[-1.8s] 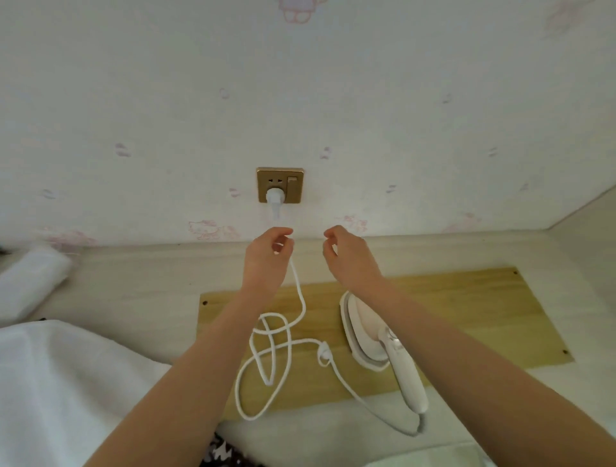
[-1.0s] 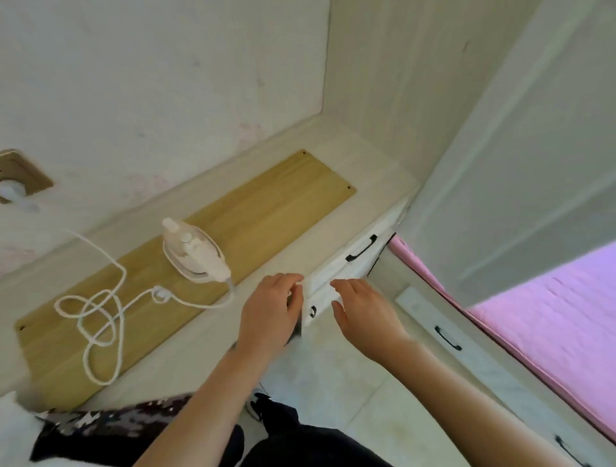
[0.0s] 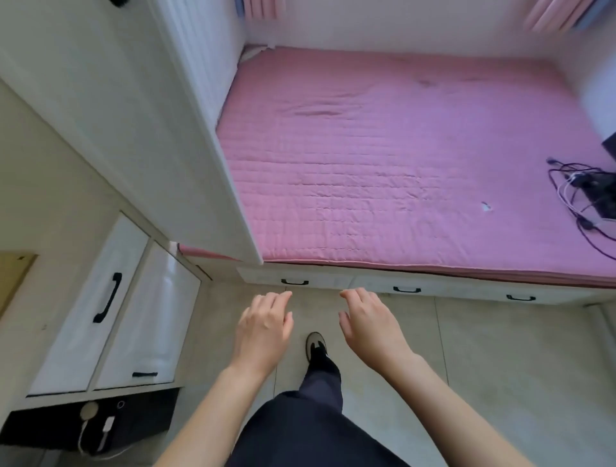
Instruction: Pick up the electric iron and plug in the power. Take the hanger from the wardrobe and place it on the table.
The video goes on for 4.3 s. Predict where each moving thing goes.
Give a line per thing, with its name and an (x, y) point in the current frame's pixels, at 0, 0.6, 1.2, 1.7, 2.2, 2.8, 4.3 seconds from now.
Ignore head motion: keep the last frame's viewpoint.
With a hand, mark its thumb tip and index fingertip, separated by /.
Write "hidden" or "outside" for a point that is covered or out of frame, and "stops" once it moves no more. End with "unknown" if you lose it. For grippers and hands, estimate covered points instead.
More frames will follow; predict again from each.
left hand: (287, 315)/(288, 296) (331, 211)/(329, 195) (340, 176)/(333, 166) (276, 157)/(269, 148) (225, 108)/(214, 100) outside outside
right hand: (344, 309)/(344, 297) (371, 215)/(368, 201) (361, 150)/(348, 143) (292, 131)/(283, 128) (232, 93)/(226, 90) outside outside

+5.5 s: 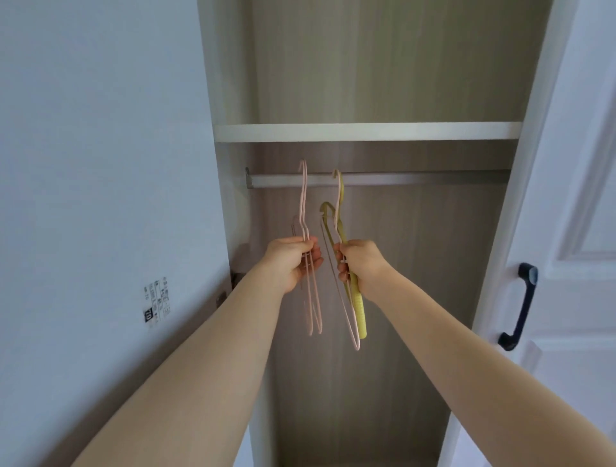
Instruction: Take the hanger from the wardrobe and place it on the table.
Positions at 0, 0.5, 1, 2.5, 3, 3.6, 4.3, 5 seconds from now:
bunch of pink and yellow hangers: (329, 265) (370, 381) outside hidden hidden hidden hidden hidden
white wardrobe door with black handle: (106, 221) (106, 221) (106, 221) (106, 221) (106, 221) (106, 221) outside outside
left hand: (312, 248)/(318, 245) (362, 368)/(367, 360) outside unknown
right hand: (345, 251)/(333, 252) (382, 357)/(372, 362) outside unknown

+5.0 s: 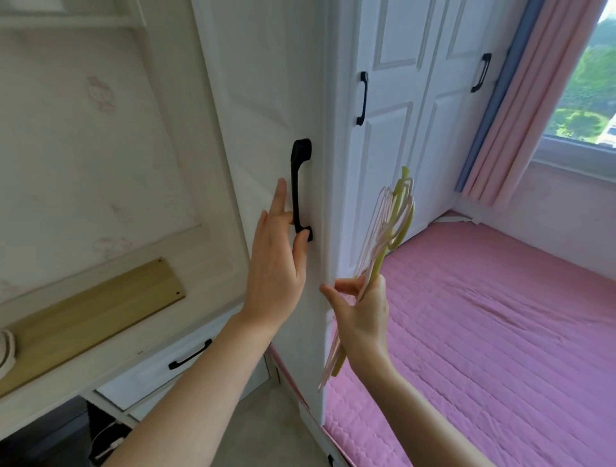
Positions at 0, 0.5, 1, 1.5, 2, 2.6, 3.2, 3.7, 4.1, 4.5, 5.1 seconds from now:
bunch of pink and yellow hangers: (373, 265) (418, 232) (419, 193) (393, 166) (379, 151) (366, 150) (370, 149) (378, 167) (371, 203) (326, 271) (199, 383)
white wardrobe door with black handle: (279, 173) (324, 150) (328, 127) (313, 112) (298, 100) (288, 105) (292, 108) (304, 120) stops
left hand: (307, 227)/(301, 197) (369, 207)/(357, 173) (359, 178)/(378, 149) (331, 154)/(353, 130) (324, 146)/(340, 121) (315, 145)/(332, 120) (314, 147)/(331, 124) (316, 163)/(320, 150) (308, 233)/(311, 223) (275, 286)/(271, 281) (134, 370)/(146, 369)
right hand: (323, 285)/(348, 278) (380, 247)/(395, 242) (395, 202)/(402, 200) (379, 175)/(382, 171) (358, 155)/(363, 155) (347, 157)/(349, 157) (351, 151)/(353, 153) (366, 170)/(367, 176) (362, 206)/(369, 213) (328, 264)/(343, 279) (213, 378)/(240, 392)

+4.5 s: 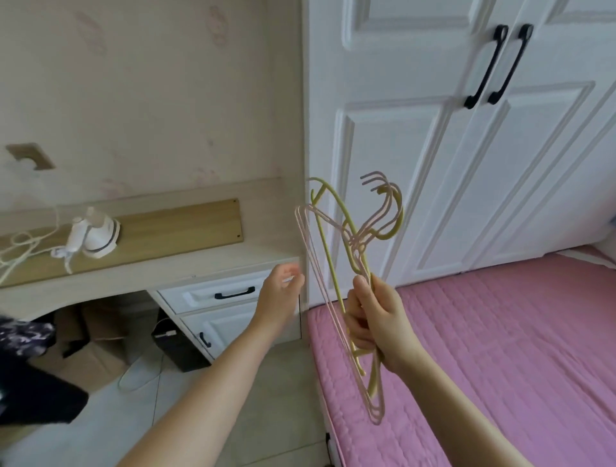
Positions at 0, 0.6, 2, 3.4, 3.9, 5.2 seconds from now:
bunch of pink and yellow hangers: (351, 284) (188, 344) (195, 233) (244, 221) (250, 215) (254, 215)
left hand: (300, 274)/(300, 266) (148, 306)/(160, 307) (147, 220)/(148, 220) (230, 211)/(234, 215) (236, 212)/(238, 212) (223, 231)/(232, 218)
right hand: (356, 277)/(369, 302) (190, 351)/(210, 376) (210, 246)/(220, 248) (240, 245)/(246, 240) (242, 231)/(248, 231) (250, 231)/(254, 226)

